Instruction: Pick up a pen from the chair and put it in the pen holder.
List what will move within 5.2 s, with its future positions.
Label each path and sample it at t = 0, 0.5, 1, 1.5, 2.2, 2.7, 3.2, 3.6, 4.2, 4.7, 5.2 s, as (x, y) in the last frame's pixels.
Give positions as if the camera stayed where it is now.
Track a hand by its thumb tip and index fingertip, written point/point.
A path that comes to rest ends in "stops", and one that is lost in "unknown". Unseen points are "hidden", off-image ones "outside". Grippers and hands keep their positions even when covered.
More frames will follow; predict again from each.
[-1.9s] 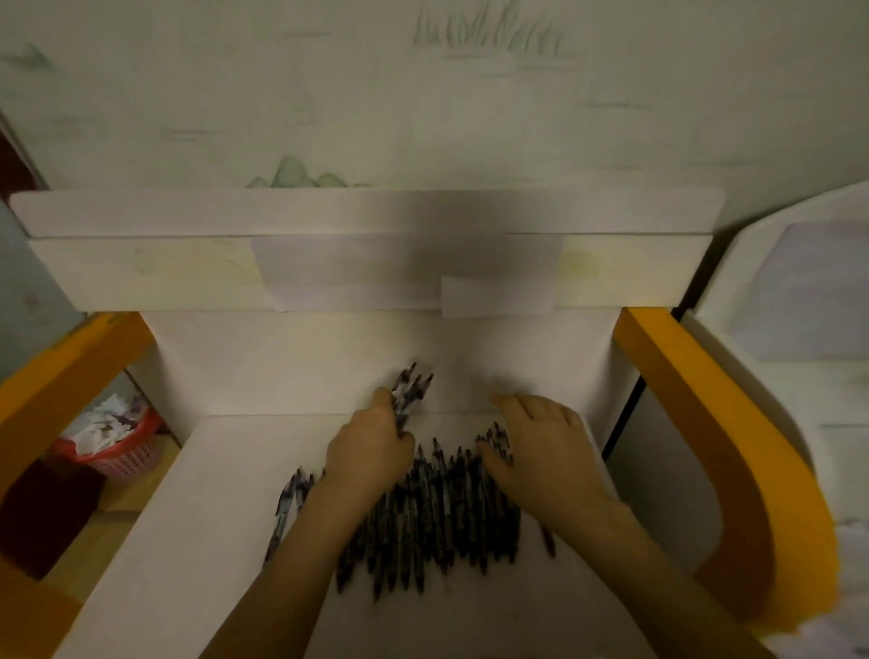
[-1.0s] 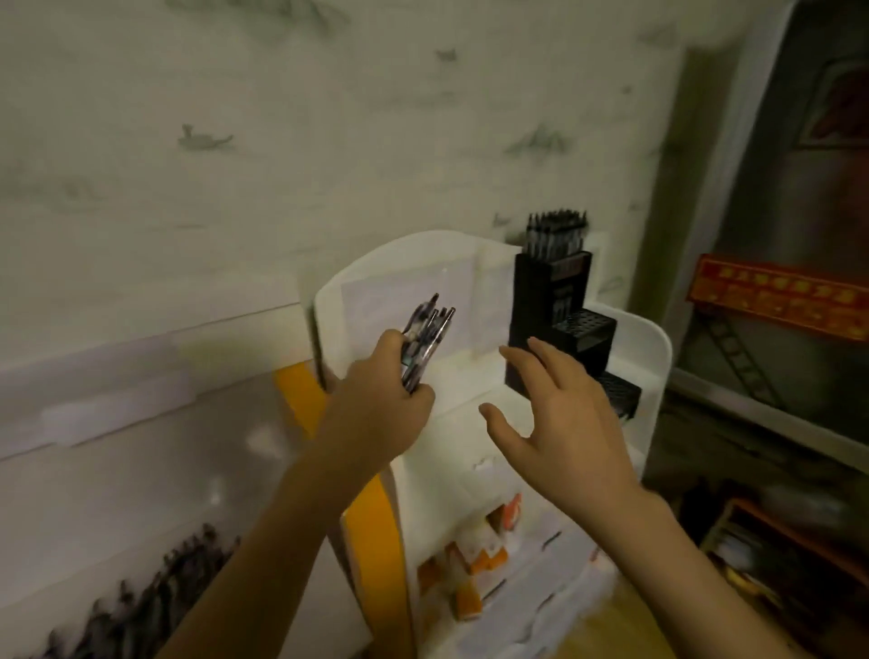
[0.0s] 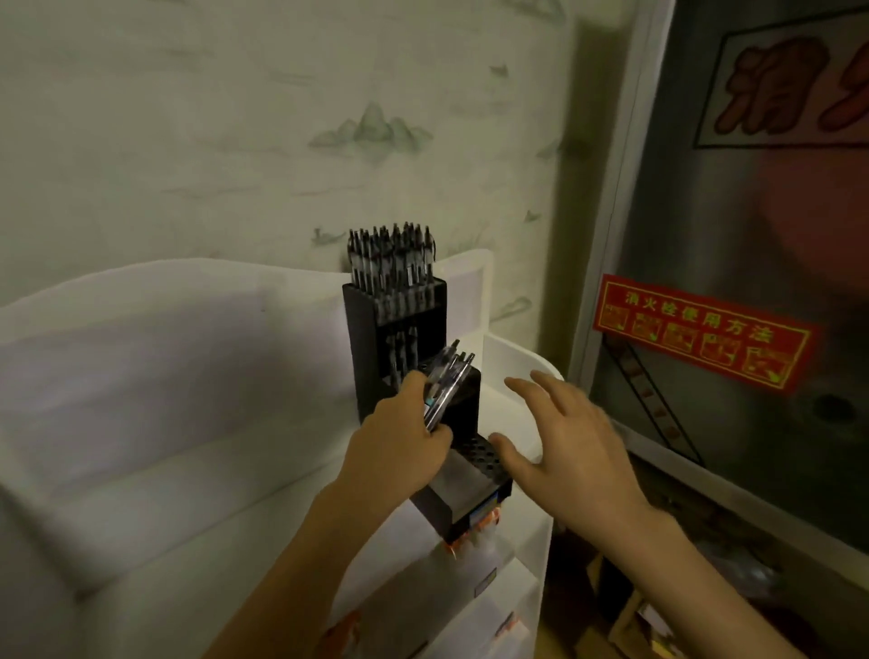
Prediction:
bunch of black pens: (444, 389) (437, 355) (419, 334) (396, 335) (397, 334) (413, 333) (401, 329) (399, 329) (408, 330) (424, 325) (410, 322)
black click pen: hidden (448, 352) (442, 317) (440, 320) (420, 347) hidden hidden hidden hidden hidden hidden
black click pen: hidden hidden hidden hidden hidden (425, 332) (459, 297) (444, 326) (443, 336) hidden hidden
black click pen: hidden hidden hidden hidden hidden hidden hidden hidden hidden (437, 322) (455, 309)
left hand: (442, 422)/(435, 394) (442, 379)/(434, 361) (423, 356)/(418, 343) (401, 357)/(400, 342) (402, 356)/(400, 344) (422, 354)/(417, 340) (405, 352)/(401, 344) (404, 354)/(400, 344) (415, 353)/(410, 341) (437, 346)/(429, 338) (420, 339)/(415, 341)
right hand: (493, 435)/(509, 378) (445, 346)/(451, 353) (447, 300)/(442, 303) (435, 298)/(438, 296) (422, 339)/(424, 331) (428, 323)/(424, 333) (461, 281)/(458, 281) (441, 304)/(439, 307) (440, 318)/(442, 316) (444, 306)/(438, 310) (456, 295)/(456, 291)

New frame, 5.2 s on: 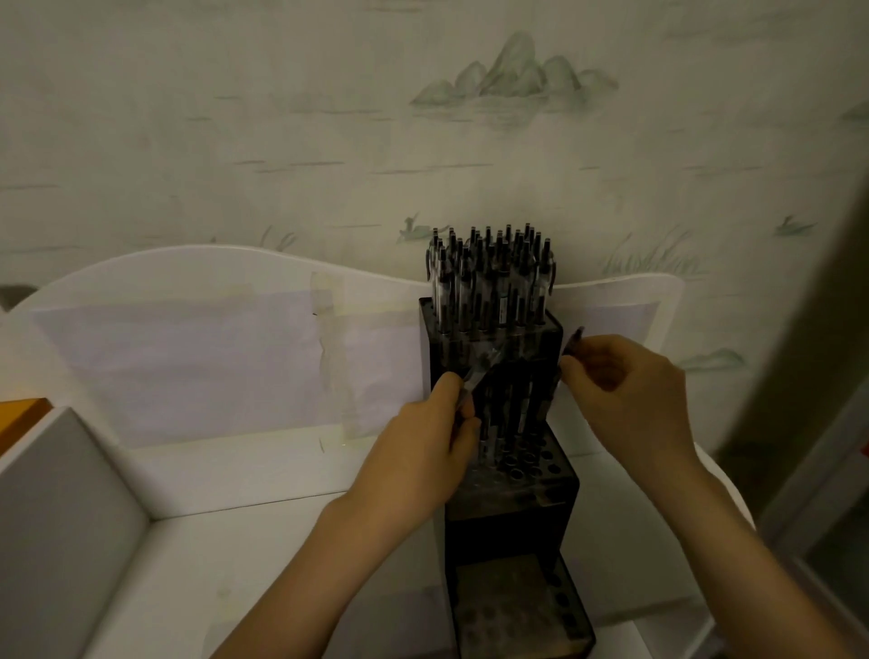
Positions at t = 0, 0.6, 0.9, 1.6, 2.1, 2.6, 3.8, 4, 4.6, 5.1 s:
bunch of black pens: (470, 386) (466, 387) (467, 391) (408, 432) (384, 445) (382, 451) (421, 481) (424, 475) (397, 481) (375, 485)
black click pen: (557, 379) (541, 419) (540, 414) hidden hidden hidden hidden hidden hidden hidden
black click pen: hidden hidden hidden (493, 360) (453, 417) (447, 417) (447, 415) (447, 415) hidden hidden
black click pen: hidden hidden hidden hidden hidden hidden (424, 479) (428, 470) (466, 402) (480, 411)
left hand: (477, 416)/(466, 418) (473, 420)/(466, 421) (474, 424)/(463, 426) (420, 427)/(422, 430) (391, 449)/(399, 442) (401, 454)/(396, 444) (444, 490)/(450, 436) (447, 480)/(451, 440) (414, 463)/(402, 447) (392, 479)/(396, 454)
right hand: (564, 358)/(568, 350) (536, 394)/(542, 387) (541, 386)/(549, 378) (508, 341)/(505, 332) (453, 400)/(459, 388) (445, 394)/(453, 391) (427, 482)/(422, 473) (439, 468)/(434, 456) (528, 380)/(523, 376) (494, 376)/(497, 369)

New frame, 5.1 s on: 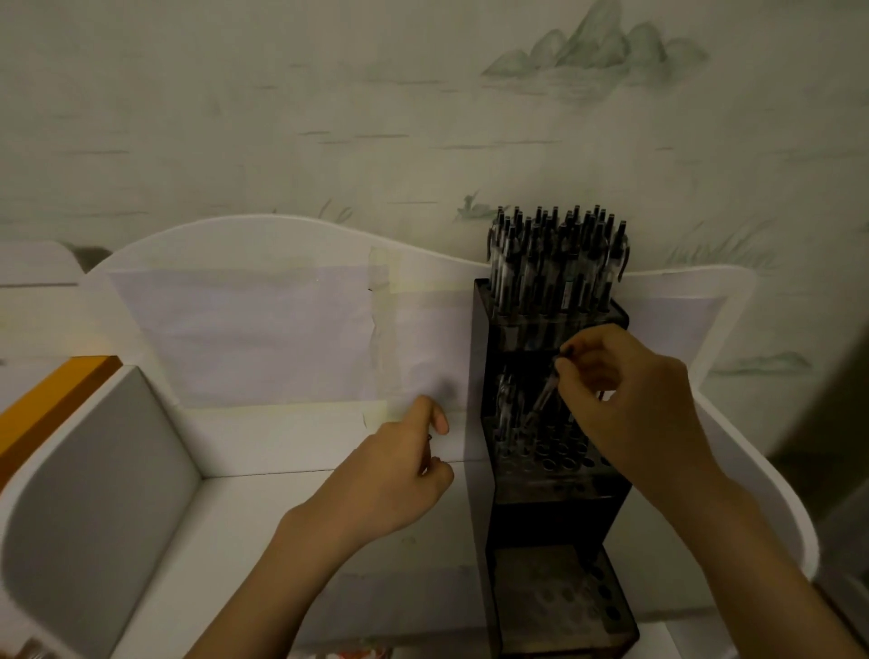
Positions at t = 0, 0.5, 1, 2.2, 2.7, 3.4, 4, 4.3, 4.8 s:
black click pen: (545, 395) (529, 407) (523, 412) hidden hidden hidden hidden hidden hidden
black click pen: hidden hidden (451, 435) (564, 390) (547, 420) hidden hidden hidden hidden
left hand: (445, 457)/(450, 433) (413, 458)/(442, 449) (468, 443)/(467, 423) (489, 442)/(474, 377) (493, 441)/(474, 373) (446, 463)/(418, 385) outside unknown
right hand: (558, 362)/(563, 355) (528, 385)/(532, 377) (532, 395)/(543, 370) (572, 361)/(574, 351) (537, 396)/(547, 386) (481, 459)/(484, 387) outside/(21, 565) outside outside

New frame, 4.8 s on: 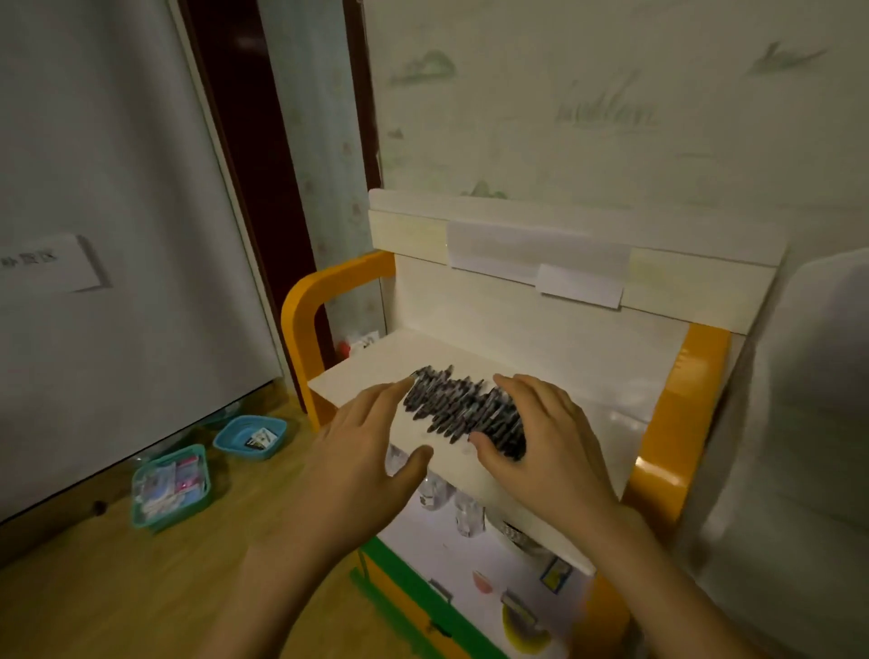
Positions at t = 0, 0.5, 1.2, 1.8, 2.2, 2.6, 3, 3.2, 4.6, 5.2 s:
second bunch of black pens: hidden hidden (469, 406) (470, 396) (477, 388) (477, 373) (475, 345) (481, 321) hidden hidden
left hand: (433, 441)/(414, 365) (469, 370)/(464, 332) (496, 409)/(465, 382) (489, 415)/(470, 395) (485, 405)/(471, 395) (474, 390)/(469, 384) (478, 359)/(474, 353) (482, 340)/(483, 334) unknown
right hand: (475, 432)/(498, 376) (495, 393)/(520, 371) (507, 406)/(540, 392) (501, 399)/(531, 390) (503, 396)/(531, 388) (497, 384)/(528, 372) (489, 358)/(522, 340) (489, 341)/(523, 320) unknown

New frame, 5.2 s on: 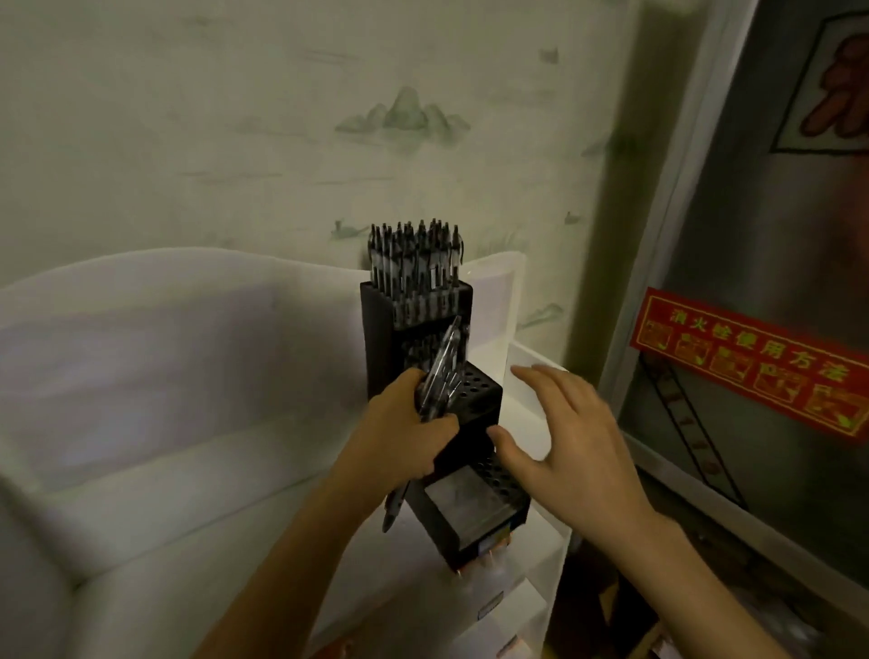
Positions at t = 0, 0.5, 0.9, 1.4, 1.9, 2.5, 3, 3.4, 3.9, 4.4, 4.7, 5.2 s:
second bunch of black pens: (436, 390) (456, 364) (458, 381) (434, 382) (428, 382) (431, 383) (439, 386) (441, 379) (430, 393) (435, 380) (441, 371) (451, 360)
black click pen: hidden hidden (458, 360) (478, 319) (461, 342) hidden hidden hidden hidden hidden hidden hidden
black click pen: hidden hidden hidden hidden hidden hidden (443, 388) (455, 376) (485, 322) (473, 333) (469, 346) hidden
left hand: (453, 414)/(446, 401) (473, 387)/(468, 369) (472, 395)/(465, 378) (444, 400)/(440, 384) (440, 396)/(433, 384) (445, 399)/(440, 385) (463, 399)/(450, 385) (475, 400)/(449, 380) (445, 402)/(434, 395) (449, 387)/(440, 384) (454, 380)/(445, 379) (467, 366)/(458, 364)
right hand: (492, 426)/(513, 365) (482, 347)/(480, 329) (464, 339)/(457, 343) (485, 300)/(478, 296) (458, 324)/(456, 314) (464, 348)/(468, 346) (446, 383)/(446, 373) (464, 348)/(460, 344) (487, 300)/(488, 294) (468, 316)/(469, 305) (461, 340)/(465, 332) (463, 363)/(460, 356)

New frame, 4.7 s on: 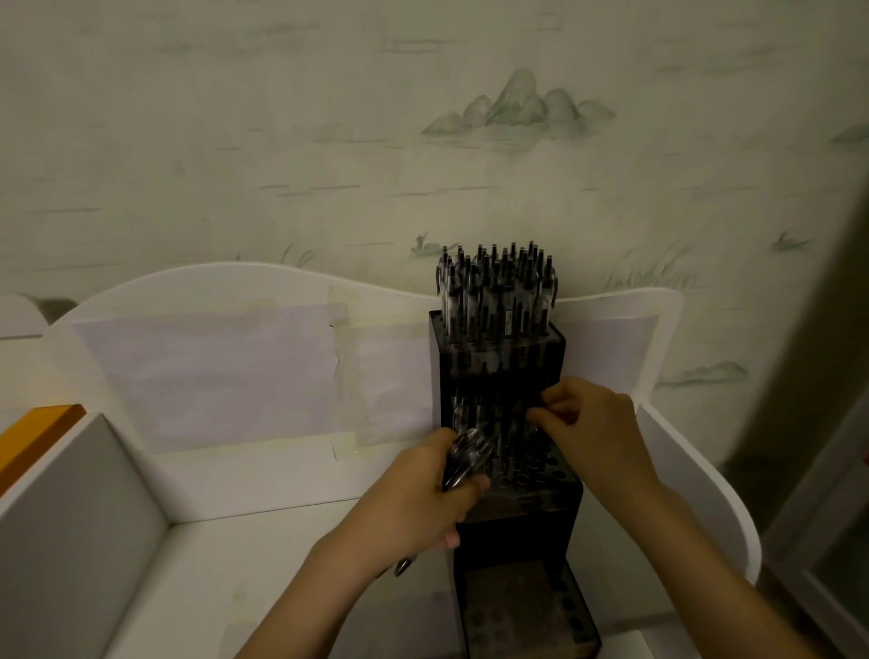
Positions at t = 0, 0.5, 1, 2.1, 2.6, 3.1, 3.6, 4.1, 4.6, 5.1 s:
second bunch of black pens: (464, 461) (476, 452) (484, 460) (447, 466) (455, 466) (453, 479) (429, 487) (392, 495) (403, 490) (410, 487)
black click pen: hidden hidden (511, 458) (558, 417) (550, 433) (544, 416) (544, 416) hidden hidden hidden
black click pen: hidden hidden hidden hidden hidden hidden (456, 468) (480, 426) (461, 440) (463, 445)
left hand: (488, 472)/(477, 467) (505, 462)/(496, 454) (516, 476)/(503, 462) (477, 472)/(456, 480) (485, 470)/(468, 479) (480, 495)/(472, 492) (454, 497)/(450, 495) (420, 494)/(397, 516) (431, 490)/(412, 506) (437, 488)/(421, 503)
right hand: (530, 409)/(538, 399) (506, 453)/(504, 442) (527, 448)/(517, 447) (562, 401)/(559, 397) (553, 407)/(545, 408) (474, 484)/(474, 460) (475, 453)/(467, 449) (491, 397)/(493, 386) (458, 424)/(464, 415) (461, 426)/(465, 420)

